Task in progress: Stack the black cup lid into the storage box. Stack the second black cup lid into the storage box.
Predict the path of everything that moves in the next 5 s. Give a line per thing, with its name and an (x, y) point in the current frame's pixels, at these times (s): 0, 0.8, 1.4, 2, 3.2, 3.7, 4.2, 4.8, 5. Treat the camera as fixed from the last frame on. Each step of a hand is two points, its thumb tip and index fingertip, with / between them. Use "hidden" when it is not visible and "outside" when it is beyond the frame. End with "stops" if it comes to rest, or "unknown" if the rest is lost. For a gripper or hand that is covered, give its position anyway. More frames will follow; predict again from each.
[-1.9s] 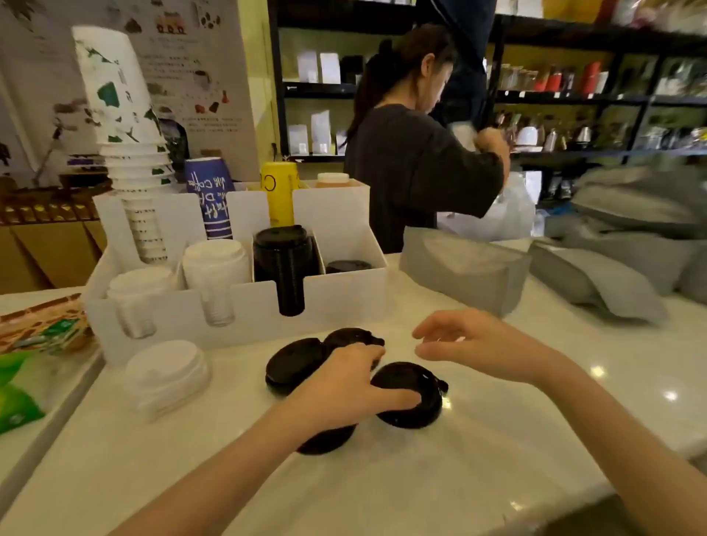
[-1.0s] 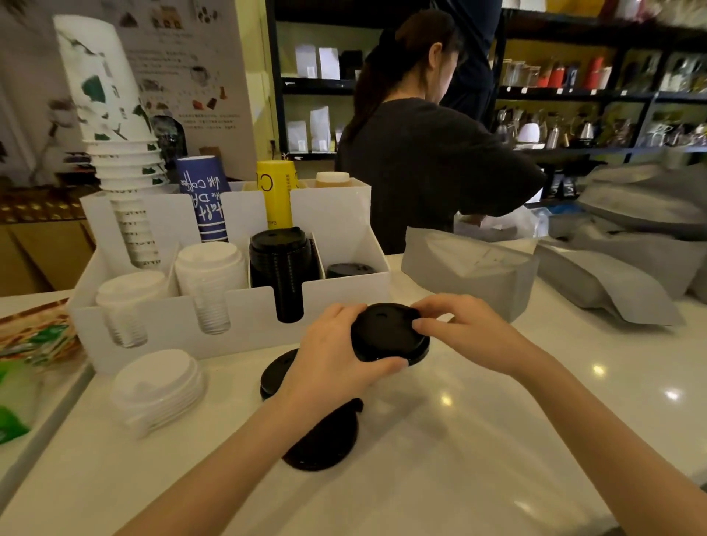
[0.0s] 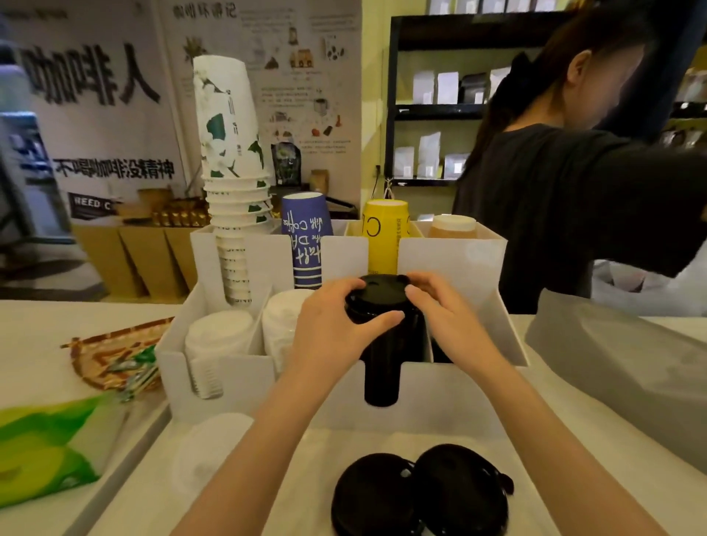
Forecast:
black cup lid: (376, 497) (376, 497) (376, 497) (375, 495) (387, 283) (386, 286) stops
left hand: (402, 309)/(370, 274) (396, 312)/(370, 277) (379, 344)/(371, 319) (394, 504)/(381, 451) (420, 287)/(379, 260) (409, 293)/(376, 268) (407, 296)/(377, 278) (394, 298)/(373, 267) (391, 295)/(374, 268)
right hand: (407, 284)/(401, 266) (401, 287)/(393, 275) (427, 357)/(422, 322) (406, 487)/(400, 454) (420, 276)/(407, 256) (416, 279)/(401, 262) (414, 279)/(397, 264) (410, 281)/(401, 271) (418, 289)/(412, 267)

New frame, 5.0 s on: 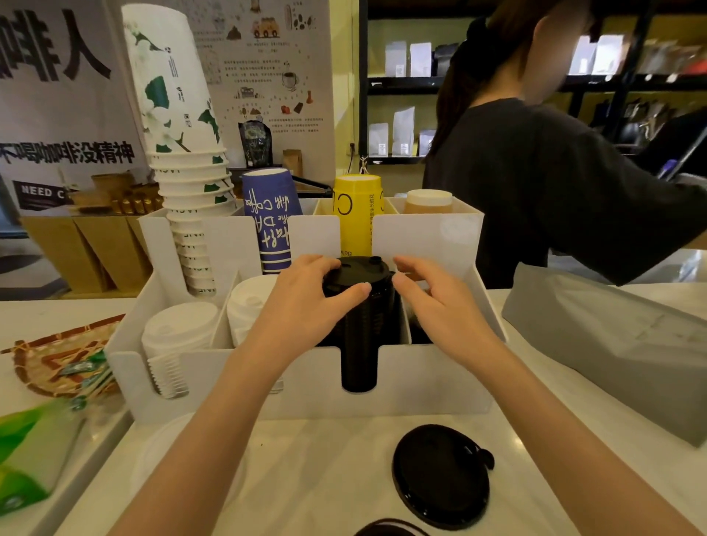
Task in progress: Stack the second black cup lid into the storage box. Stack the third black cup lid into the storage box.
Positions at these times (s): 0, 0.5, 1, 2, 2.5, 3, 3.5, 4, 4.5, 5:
black cup lid: (441, 475) (441, 475) (443, 476) (404, 294) (356, 260) (356, 265) (357, 269) (355, 268) (352, 280) (352, 280)
left hand: (368, 277)/(349, 248) (425, 344)/(426, 321) (459, 518)/(437, 445) (426, 318)/(389, 250) (370, 269)/(338, 233) (361, 272)/(337, 242) (364, 279)/(345, 249) (360, 275)/(341, 247) (338, 346)/(347, 323) outside/(371, 502)
right hand: (396, 270)/(389, 246) (470, 412)/(457, 374) (461, 521)/(467, 462) (425, 316)/(426, 269) (373, 272)/(373, 234) (367, 274)/(370, 246) (370, 283)/(373, 250) (375, 291)/(383, 249) (431, 451)/(427, 380) outside

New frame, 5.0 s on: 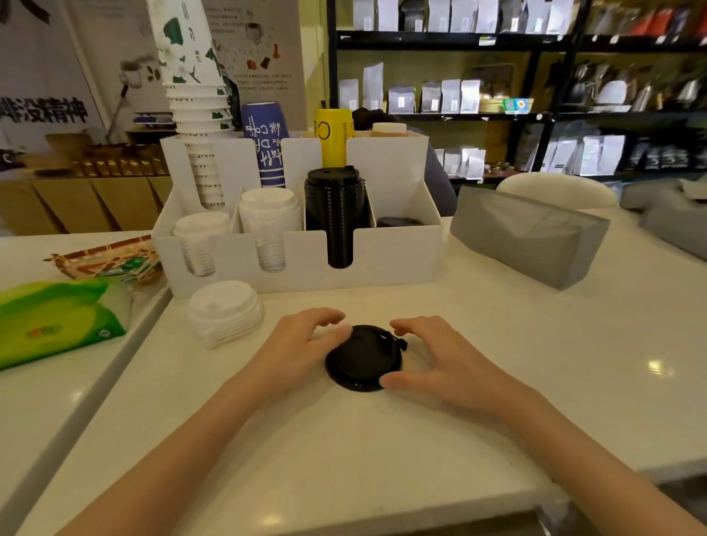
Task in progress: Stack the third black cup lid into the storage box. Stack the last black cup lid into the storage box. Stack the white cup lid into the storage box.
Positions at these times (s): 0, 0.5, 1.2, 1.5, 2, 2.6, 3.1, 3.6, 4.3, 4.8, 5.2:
black cup lid: (363, 357) (365, 352) (346, 225) (339, 177) (336, 174) stops
small stack of white cup lids: (224, 311) (224, 311) (224, 311) (224, 311) (224, 311) (224, 311) (224, 311) (224, 311) (227, 306) (224, 302) (198, 228)
left hand: (351, 325)/(351, 308) (379, 388)/(363, 323) (355, 239)/(339, 197) (346, 184)/(329, 157) (348, 177)/(328, 155) (343, 179)/(328, 159) (342, 180)/(328, 158) (286, 197)/(266, 166) (255, 326)/(206, 285) (243, 318)/(195, 277) (221, 243)/(158, 195)
right hand: (380, 377)/(384, 317) (378, 380)/(380, 336) (361, 237)/(362, 201) (354, 180)/(356, 151) (351, 176)/(351, 148) (348, 180)/(349, 156) (347, 180)/(348, 156) (315, 194)/(332, 144) (245, 281)/(241, 288) (245, 278)/(236, 285) (227, 200)/(221, 216)

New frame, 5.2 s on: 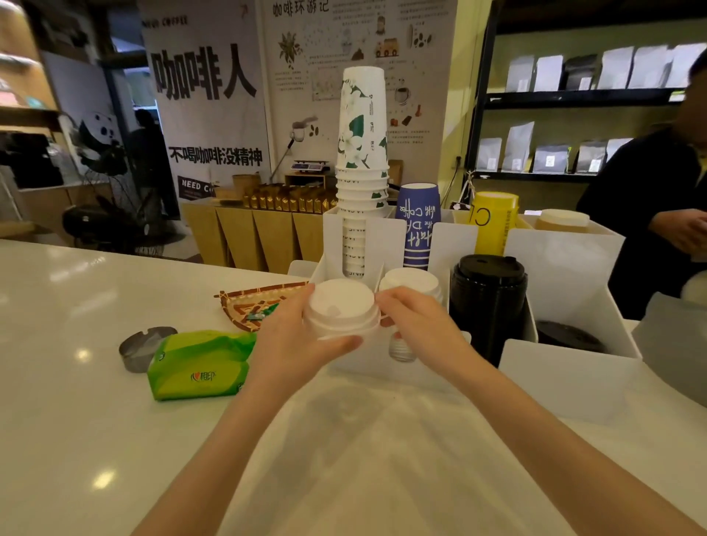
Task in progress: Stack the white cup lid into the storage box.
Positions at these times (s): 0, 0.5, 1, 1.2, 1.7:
small stack of white cup lids: (342, 308) (346, 255) (347, 273) (345, 274) (344, 278)
left hand: (365, 335)/(317, 274) (360, 276)/(332, 236) (357, 291)/(329, 256) (355, 294)/(329, 257) (355, 298)/(330, 263)
right hand: (378, 290)/(367, 301) (363, 244)/(362, 233) (361, 271)/(367, 274) (358, 274)/(368, 277) (354, 281)/(362, 281)

